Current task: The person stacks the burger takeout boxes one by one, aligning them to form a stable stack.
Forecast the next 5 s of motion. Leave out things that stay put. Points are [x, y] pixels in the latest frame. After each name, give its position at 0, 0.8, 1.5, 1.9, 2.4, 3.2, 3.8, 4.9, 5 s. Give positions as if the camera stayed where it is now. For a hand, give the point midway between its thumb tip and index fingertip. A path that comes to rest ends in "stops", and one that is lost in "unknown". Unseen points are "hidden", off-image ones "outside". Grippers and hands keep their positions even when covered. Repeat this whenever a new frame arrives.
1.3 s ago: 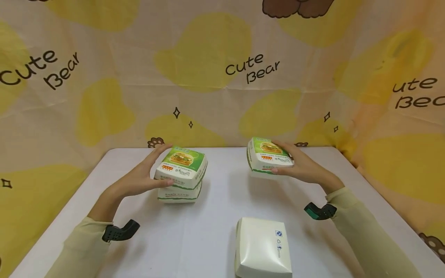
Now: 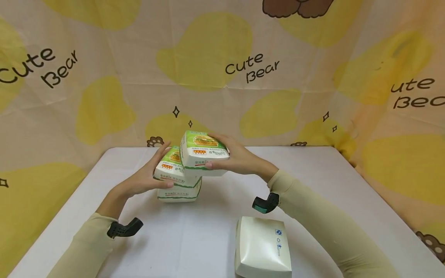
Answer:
green and white burger box: [204, 153] [185, 150] [180, 147] stops
left hand: [169, 161] [169, 162] [175, 167] [172, 166] [166, 161] [163, 161] [153, 156] [148, 151] [148, 151]
right hand: [204, 148] [185, 145] [179, 140] [178, 140] [180, 139] [183, 139] [194, 134] [238, 175] [242, 183]

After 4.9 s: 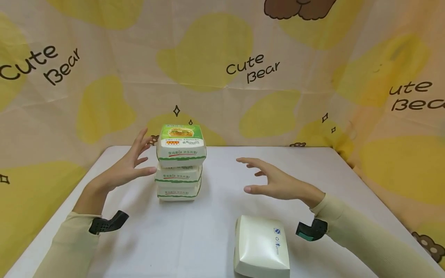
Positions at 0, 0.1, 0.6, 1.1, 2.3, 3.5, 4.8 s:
green and white burger box: [262, 247] [262, 247] [262, 247] [252, 241] [259, 198] [257, 194] [255, 154]
left hand: [149, 149] [149, 149] [145, 144] [139, 139] [138, 141] [135, 140] [150, 139]
right hand: [238, 174] [242, 182] [255, 225] [258, 230] [264, 180] [264, 184] [265, 152]

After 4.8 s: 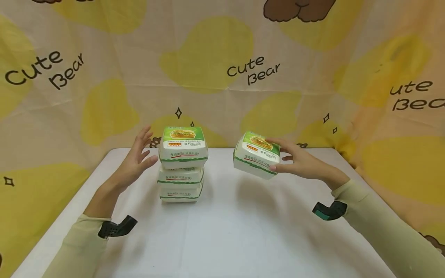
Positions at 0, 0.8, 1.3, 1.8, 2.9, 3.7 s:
green and white burger box: [257, 155] [223, 121] [192, 125] [182, 126] [176, 126] [177, 126]
left hand: [153, 141] [164, 148] [165, 147] [165, 149] stops
right hand: [266, 153] [234, 120] [204, 119] [192, 120] [185, 114] [186, 117]

